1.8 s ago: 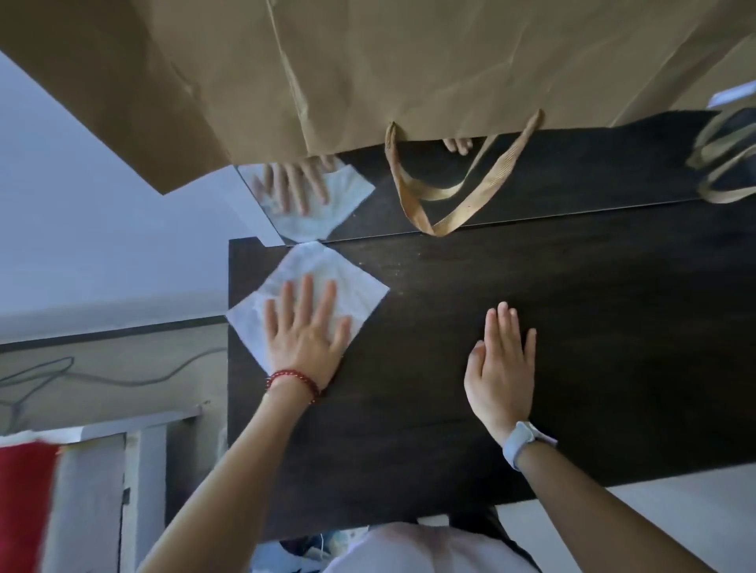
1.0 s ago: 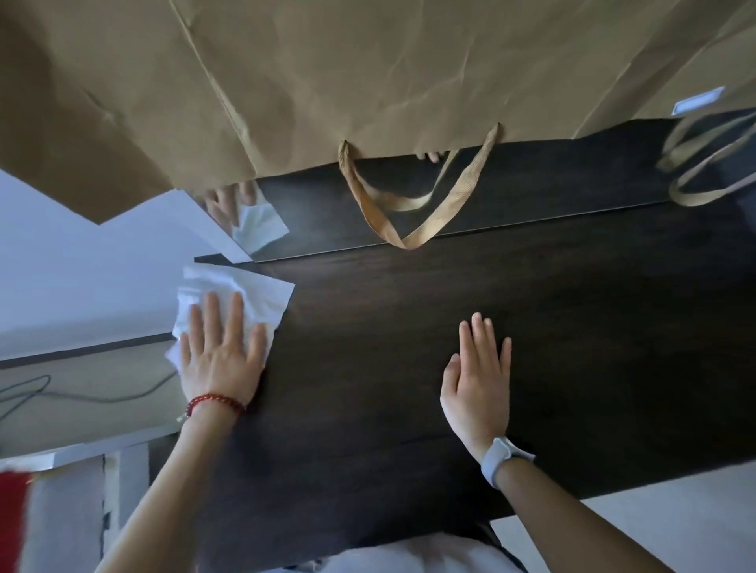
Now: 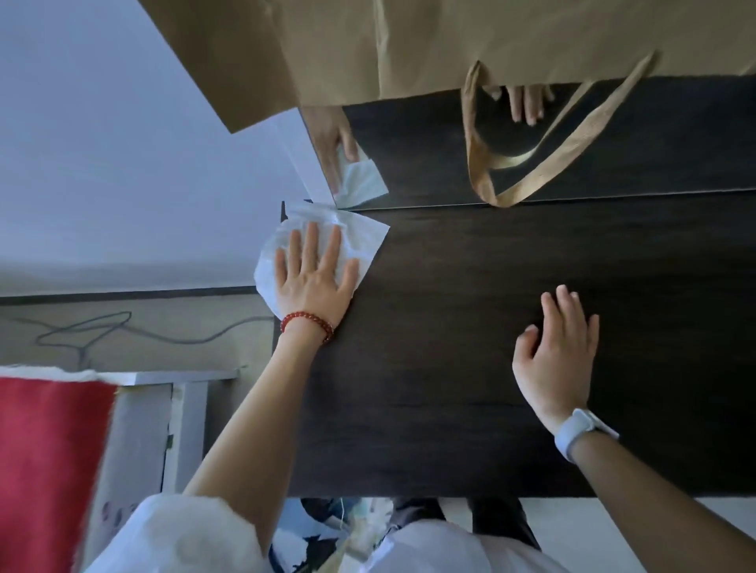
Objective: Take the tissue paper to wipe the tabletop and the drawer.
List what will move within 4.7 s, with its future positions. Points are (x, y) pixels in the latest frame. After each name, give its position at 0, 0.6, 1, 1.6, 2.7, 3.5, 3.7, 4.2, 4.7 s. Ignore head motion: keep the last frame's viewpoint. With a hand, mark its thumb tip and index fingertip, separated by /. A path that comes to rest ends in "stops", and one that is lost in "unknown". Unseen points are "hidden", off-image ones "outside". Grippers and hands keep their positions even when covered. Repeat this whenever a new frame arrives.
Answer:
white tissue: (319, 254) (448, 412) (726, 435) (482, 322) outside outside outside outside outside
left hand: (349, 261)/(334, 226) (493, 448)/(476, 396) outside (514, 332)/(497, 290) outside outside outside outside outside
right hand: (534, 325)/(549, 297) (578, 349)/(571, 312) outside (706, 426)/(701, 386) outside outside outside outside outside

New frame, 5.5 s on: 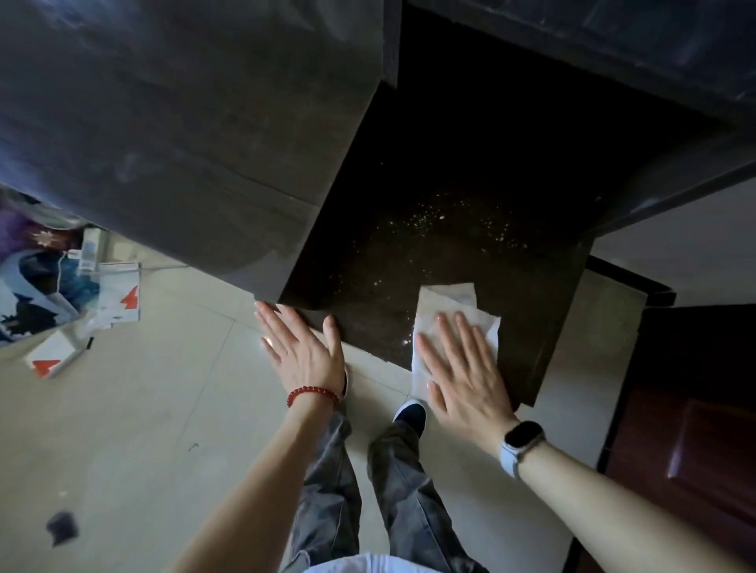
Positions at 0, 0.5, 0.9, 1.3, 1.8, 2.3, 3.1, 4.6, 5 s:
white tissue: (454, 333) (497, 213) (506, 249) (389, 227) (370, 260) (422, 267) (550, 270) (540, 166) (442, 118)
left hand: (323, 317)/(277, 302) (326, 319)/(278, 304) (326, 317)/(277, 301) (326, 319)/(278, 300) (322, 324)/(280, 299) (297, 330)/(277, 302) (364, 351)/(345, 317) (404, 260)/(381, 224) (395, 261)/(380, 227)
right hand: (431, 375)/(424, 325) (457, 238)/(482, 199) (474, 284)/(474, 243) (362, 258)/(362, 218) (342, 294)/(353, 252) (387, 288)/(406, 255) (515, 276)/(547, 250) (506, 166)/(543, 138) (416, 157)/(425, 141)

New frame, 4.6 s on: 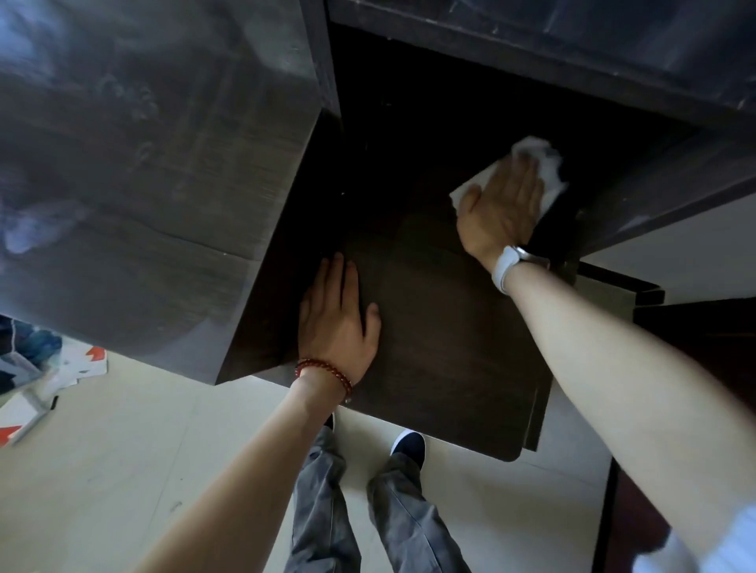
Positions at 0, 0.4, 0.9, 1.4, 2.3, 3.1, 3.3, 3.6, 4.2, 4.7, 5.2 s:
white tissue: (513, 184) (404, 141) (373, 220) (346, 266) (382, 220) (532, 194) (516, 182) (421, 152) (412, 336) (490, 486) outside
left hand: (374, 301)/(347, 261) (365, 302)/(346, 263) (344, 335)/(325, 309) (323, 380)/(319, 351) (338, 358)/(334, 323) (408, 297)/(400, 265) (389, 295)/(381, 267) (364, 308)/(353, 275) (331, 412)/(312, 363) (319, 488)/(323, 424) outside
right hand: (477, 187)/(513, 154) (379, 184)/(389, 165) (348, 252)/(341, 228) (351, 302)/(328, 290) (357, 244)/(345, 217) (510, 177)/(557, 155) (485, 175)/(520, 149) (390, 143)/(399, 113) (375, 366)/(369, 319) (478, 519)/(479, 468) outside

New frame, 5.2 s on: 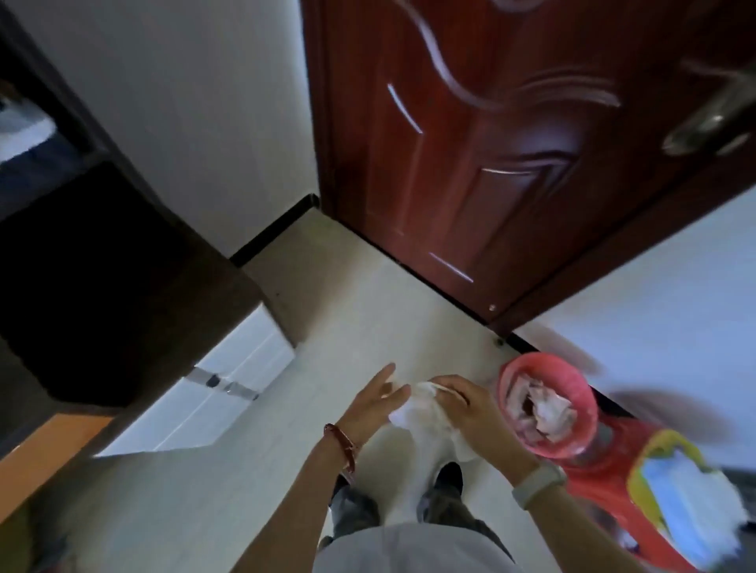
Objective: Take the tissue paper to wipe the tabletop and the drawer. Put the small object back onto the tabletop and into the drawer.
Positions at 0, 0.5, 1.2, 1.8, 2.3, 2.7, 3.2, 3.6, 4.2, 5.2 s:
white tissue: (425, 416) (655, 460) (645, 402) hidden hidden hidden hidden hidden hidden hidden
small clear bottle with black cap: hidden hidden hidden (6, 108) (6, 108) (1, 106) (22, 119) (6, 198) outside outside
left hand: (409, 388)/(404, 367) (702, 490)/(674, 468) (572, 401)/(557, 379) (108, 425)/(92, 395) outside outside outside outside outside outside
right hand: (434, 390)/(429, 388) (662, 452)/(646, 447) (613, 427)/(612, 418) (250, 325)/(237, 320) (29, 156)/(10, 145) outside outside outside outside outside

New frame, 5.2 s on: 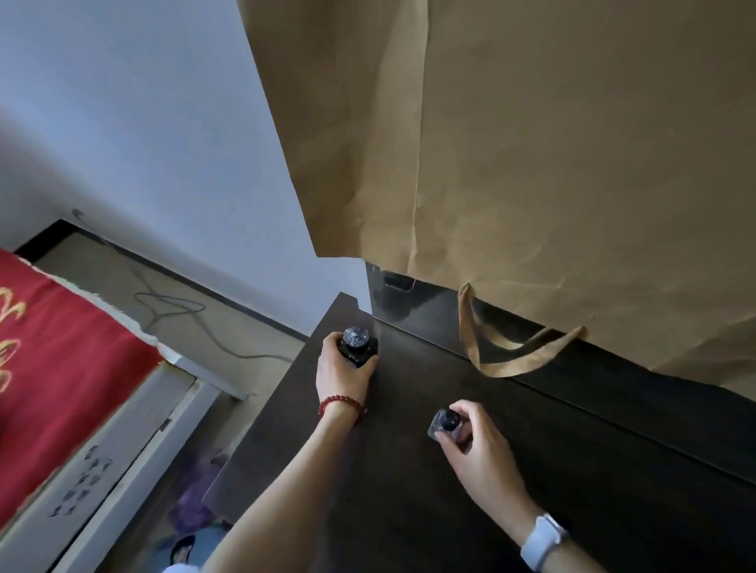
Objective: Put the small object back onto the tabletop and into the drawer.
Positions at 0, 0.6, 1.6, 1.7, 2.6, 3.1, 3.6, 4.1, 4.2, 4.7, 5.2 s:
black ink bottle: (357, 346) (356, 327) hidden hidden hidden hidden hidden hidden hidden hidden (435, 380)
small clear bottle with black cap: (445, 424) (464, 422) outside outside outside stops
left hand: (378, 356)/(348, 337) (377, 347)/(334, 314) outside outside outside outside outside outside outside outside outside
right hand: (437, 433)/(445, 407) (454, 427)/(464, 401) outside outside outside outside outside outside outside outside outside

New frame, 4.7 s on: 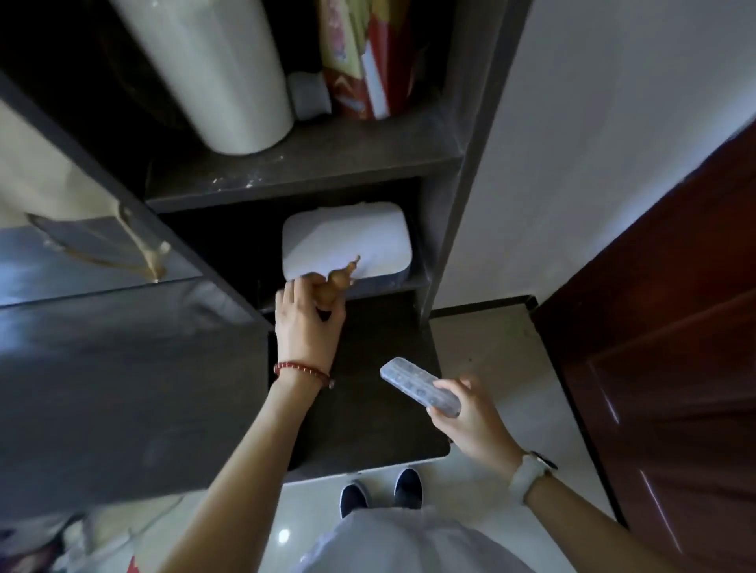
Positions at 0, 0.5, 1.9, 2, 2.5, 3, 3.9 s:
clear plastic case: (419, 386) (325, 388) (328, 389) (347, 388) (351, 387) (361, 386) (361, 386)
small brown gourd: (333, 285) (203, 423) (221, 417) (228, 413) (219, 418) (173, 354) (211, 291)
left hand: (334, 301)/(320, 287) (211, 436)/(194, 421) (229, 429)/(212, 413) (236, 424)/(218, 409) (230, 421)/(214, 417) (185, 356)/(177, 349) (218, 299)/(204, 283)
right hand: (429, 408)/(432, 383) (323, 409)/(334, 393) (343, 415)/(342, 375) (369, 407)/(357, 367) (355, 407)/(349, 367) (227, 395)/(226, 356) (234, 392)/(237, 350)

